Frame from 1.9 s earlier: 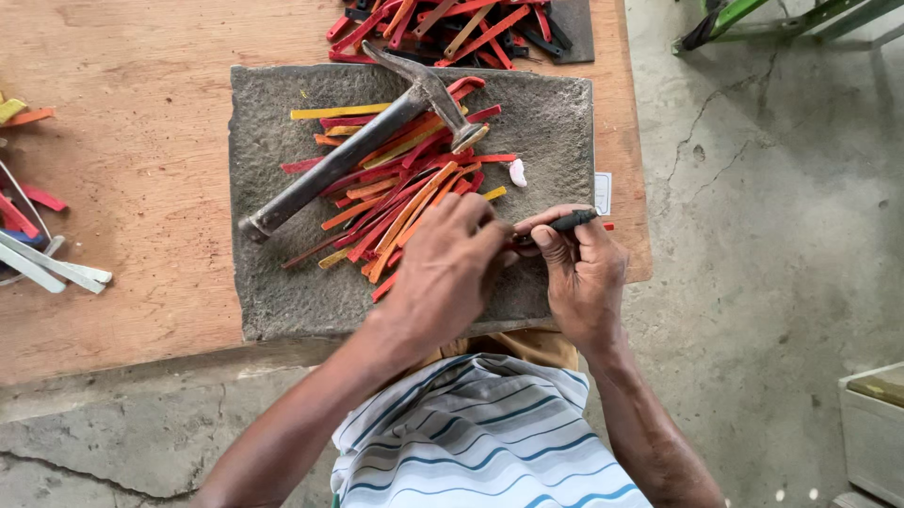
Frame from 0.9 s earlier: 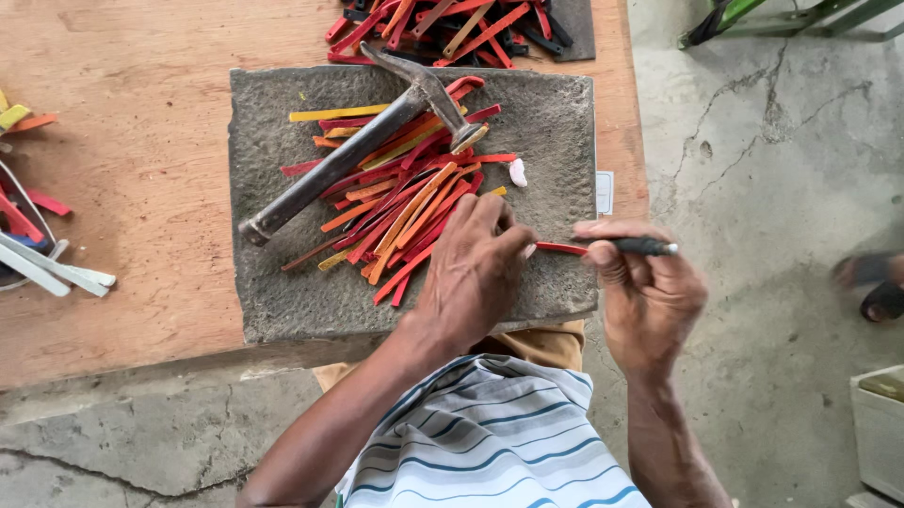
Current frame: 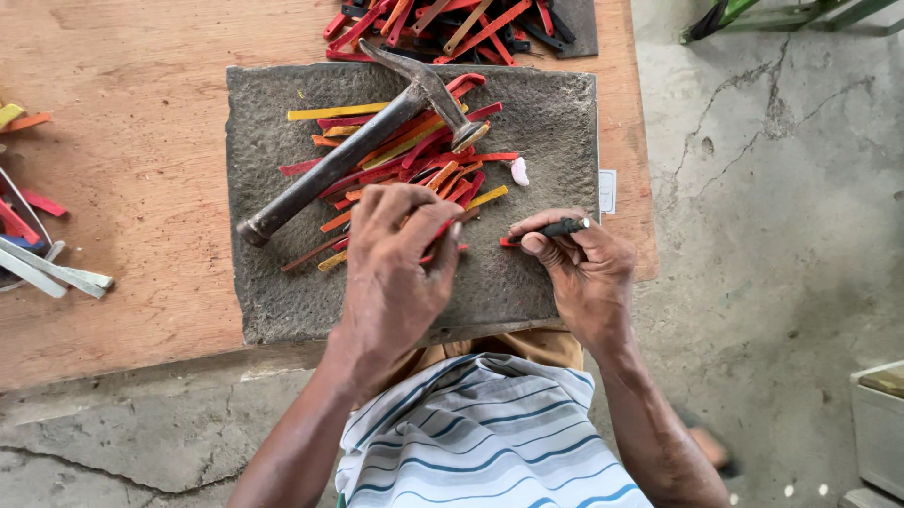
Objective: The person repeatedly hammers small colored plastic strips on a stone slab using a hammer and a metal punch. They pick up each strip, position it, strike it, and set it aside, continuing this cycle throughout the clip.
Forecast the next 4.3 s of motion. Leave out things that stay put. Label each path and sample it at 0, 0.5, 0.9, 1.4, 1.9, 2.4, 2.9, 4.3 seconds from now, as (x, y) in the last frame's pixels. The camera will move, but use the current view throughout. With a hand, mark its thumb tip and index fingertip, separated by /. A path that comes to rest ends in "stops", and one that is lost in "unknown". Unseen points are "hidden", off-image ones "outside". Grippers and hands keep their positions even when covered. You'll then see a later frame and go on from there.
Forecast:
metal hammer: (359, 144) (359, 139) (363, 141) (390, 120) outside outside (404, 29) (409, 138)
black metal punch: (552, 231) (540, 235) (533, 237) (531, 241) (526, 235) (523, 232) (521, 231) (530, 237)
red plastic strip: (511, 243) (505, 242) (500, 243) (607, 249) (603, 244) (601, 239) stops
left hand: (453, 234)/(455, 212) (367, 187)/(346, 146) (358, 165)/(334, 144) (371, 155)/(357, 118) (364, 104)/(408, 27) (262, 71)/outside (400, 157)/(441, 88) (387, 170)/(395, 119)
right hand: (525, 240)/(523, 230) (513, 245)/(514, 233) (504, 242)/(509, 232) (502, 247)/(504, 238) stops

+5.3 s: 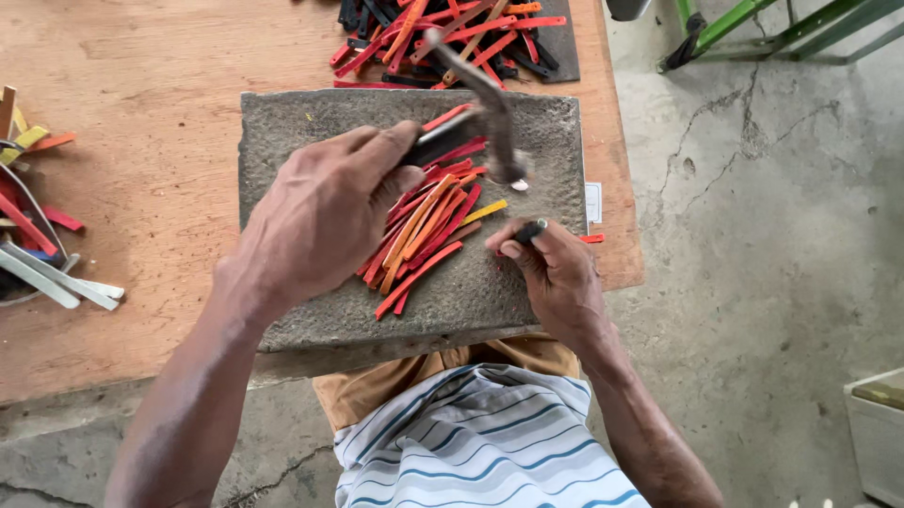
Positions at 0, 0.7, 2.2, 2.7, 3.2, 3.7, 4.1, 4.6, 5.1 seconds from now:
metal hammer: (427, 145) (377, 186) stops
black metal punch: (527, 233) (576, 226) (546, 248) (548, 227) (642, 224) (590, 230) (588, 230) (567, 229) (546, 238)
red plastic strip: (590, 238) (535, 242) hidden hidden hidden hidden hidden hidden hidden
red plastic strip: hidden hidden hidden hidden (542, 250) (522, 249) (521, 246) (517, 248) (505, 248)
left hand: (416, 171)/(413, 135) (492, 241)/(496, 227) (442, 218)/(435, 214) (435, 188)/(425, 181) (528, 262)/(535, 227) (483, 267)/(511, 241) (469, 273)/(502, 251) (481, 259)/(500, 210) (477, 266)/(491, 212)
right hand: (502, 244)/(499, 240) (551, 228)/(542, 223) (542, 253)/(518, 246) (541, 236)/(518, 235) (631, 237)/(603, 227) (571, 238)/(559, 227) (569, 237)/(560, 229) (546, 239)/(544, 227) (522, 246)/(525, 233)

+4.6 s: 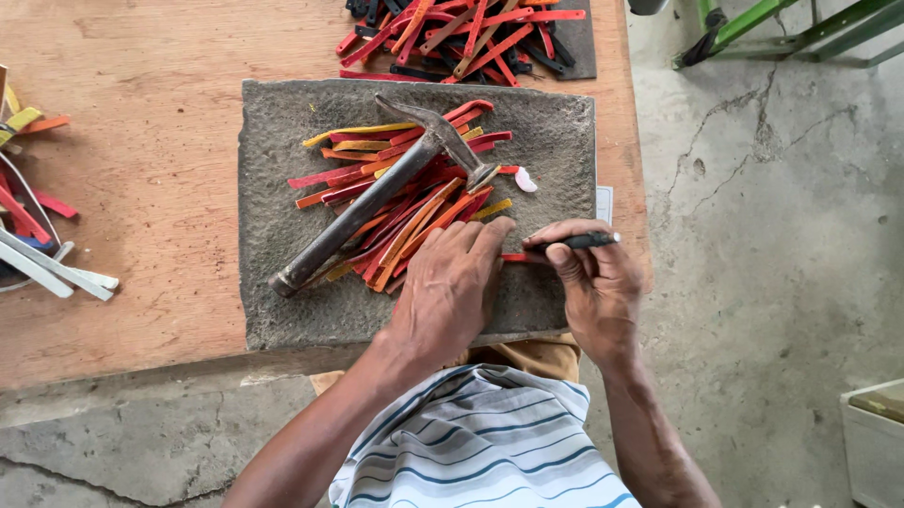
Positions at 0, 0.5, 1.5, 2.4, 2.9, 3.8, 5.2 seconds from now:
metal hammer: (380, 192) (380, 192) (395, 182) (387, 162) (345, 39) (412, 158) (354, 143)
black metal punch: (575, 241) (552, 249) (538, 254) (525, 251) stops
red plastic strip: (523, 258) (510, 257) (547, 264) hidden hidden (549, 266) hidden
left hand: (485, 268)/(507, 219) (481, 275)/(497, 221) (396, 218)/(383, 186) (364, 213)/(361, 152) (343, 143)/outside (390, 185)/(406, 134) (321, 152)/(316, 153)
right hand: (553, 250)/(550, 238) (528, 257)/(531, 243) (511, 263)/(510, 251) (502, 259)/(499, 256) (498, 259)/(500, 256) (503, 257)/(499, 249) (497, 255)/(495, 246)

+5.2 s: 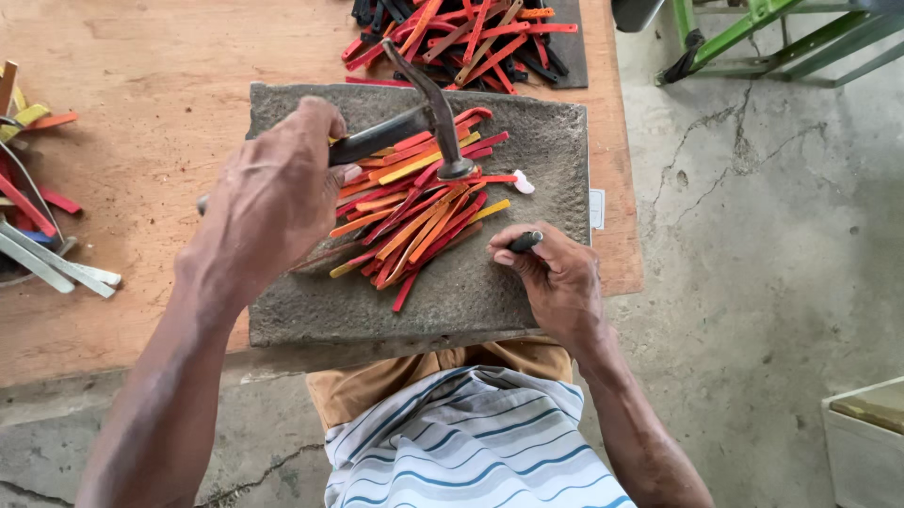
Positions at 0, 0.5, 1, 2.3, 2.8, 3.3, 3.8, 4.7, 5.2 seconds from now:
metal hammer: (364, 143) (481, 175) (422, 160) (375, 167) (369, 160) (435, 178) (460, 117) (356, 158) (356, 158)
black metal punch: (523, 243) (522, 242) (518, 241) (538, 241) (536, 239) (527, 244) (524, 246) (574, 230) (599, 225)
red plastic strip: hidden hidden hidden (509, 262) (507, 261) hidden hidden (531, 262) (539, 238)
left hand: (333, 150)/(327, 151) (439, 195)/(485, 141) (394, 191)/(404, 149) (373, 199)/(348, 174) (366, 182)/(343, 169) (393, 200)/(396, 173) (444, 171)/(503, 99) (493, 269)/(502, 249) (536, 270)/(519, 234)
right hand: (500, 251)/(498, 243) (498, 253)/(499, 245) (497, 255)/(498, 242) (510, 251)/(513, 246) (509, 250)/(511, 246) (501, 257)/(499, 250) (501, 259)/(501, 255) (551, 235)/(543, 232) (569, 235)/(565, 218)

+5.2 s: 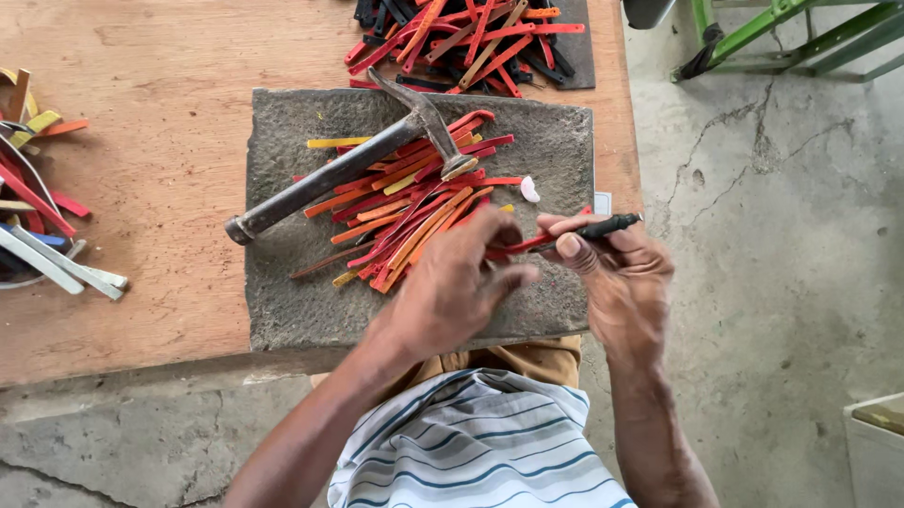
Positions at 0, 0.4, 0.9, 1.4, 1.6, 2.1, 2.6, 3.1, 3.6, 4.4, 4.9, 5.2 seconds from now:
black metal punch: (595, 230) (613, 250) (639, 250) (560, 243) (551, 247) (539, 255) (542, 254) (527, 255) (545, 249) (541, 246) (542, 251) (533, 253)
red plastic strip: (534, 243) (550, 256) (558, 253) (544, 250) (546, 248) (547, 249) (545, 249) (542, 244) stops
left hand: (530, 276)/(513, 239) (508, 269)/(526, 248) (513, 268)/(513, 249) (500, 273)/(501, 249) (488, 278)/(489, 248) (478, 273)/(482, 248) (341, 187)/(327, 160) (356, 187)/(331, 159) (354, 184)/(335, 158) (355, 184)/(336, 153) (353, 183)/(334, 152) (349, 174)/(325, 156)
right hand: (564, 240)/(560, 223) (577, 257)/(580, 242) (605, 257)/(610, 240) (533, 251)/(536, 241) (527, 256)/(532, 245) (512, 263)/(515, 249) (517, 268)/(519, 251) (512, 263)/(508, 253) (518, 265)/(519, 251) (516, 259)/(514, 248) (516, 266)/(514, 253) (507, 263)/(506, 252)

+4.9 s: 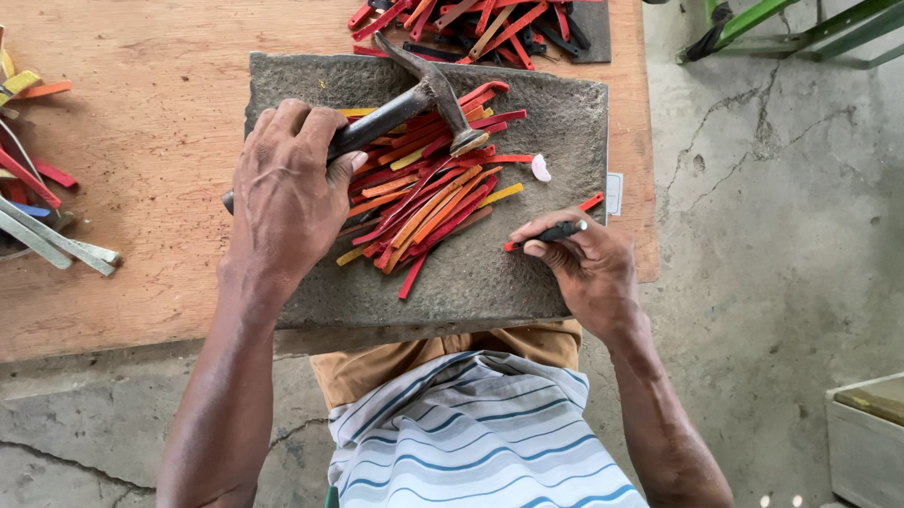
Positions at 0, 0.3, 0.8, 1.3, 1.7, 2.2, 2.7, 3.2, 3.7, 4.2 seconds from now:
metal hammer: (364, 130) (360, 128) (373, 104) (474, 167) (487, 182) (500, 187) (478, 168) (393, 108) (386, 109) (359, 108)
black metal punch: (554, 233) (545, 235) (539, 235) (539, 229) (531, 236) (532, 234) (531, 236) (558, 219) (562, 229) (574, 233)
red plastic strip: (555, 223) (553, 223) (559, 219) (557, 211) (505, 249) (505, 250) (528, 236) (552, 221) (551, 220) (562, 226)
left hand: (359, 158)/(340, 124) (355, 148)/(330, 128) (380, 140)/(340, 122) (439, 177)/(490, 135) (414, 190)/(478, 141) (456, 170)/(507, 135) (431, 190)/(465, 147) (377, 137)/(381, 96) (376, 135)/(378, 92) (517, 283)/(512, 241)
right hand: (526, 248)/(524, 235) (518, 245)/(517, 233) (512, 247)/(512, 237) (509, 240)/(513, 232) (508, 244)/(511, 232) (509, 244)/(512, 235) (510, 246)/(511, 234) (527, 225)/(530, 223) (530, 239)/(526, 231) (544, 232)/(547, 226)

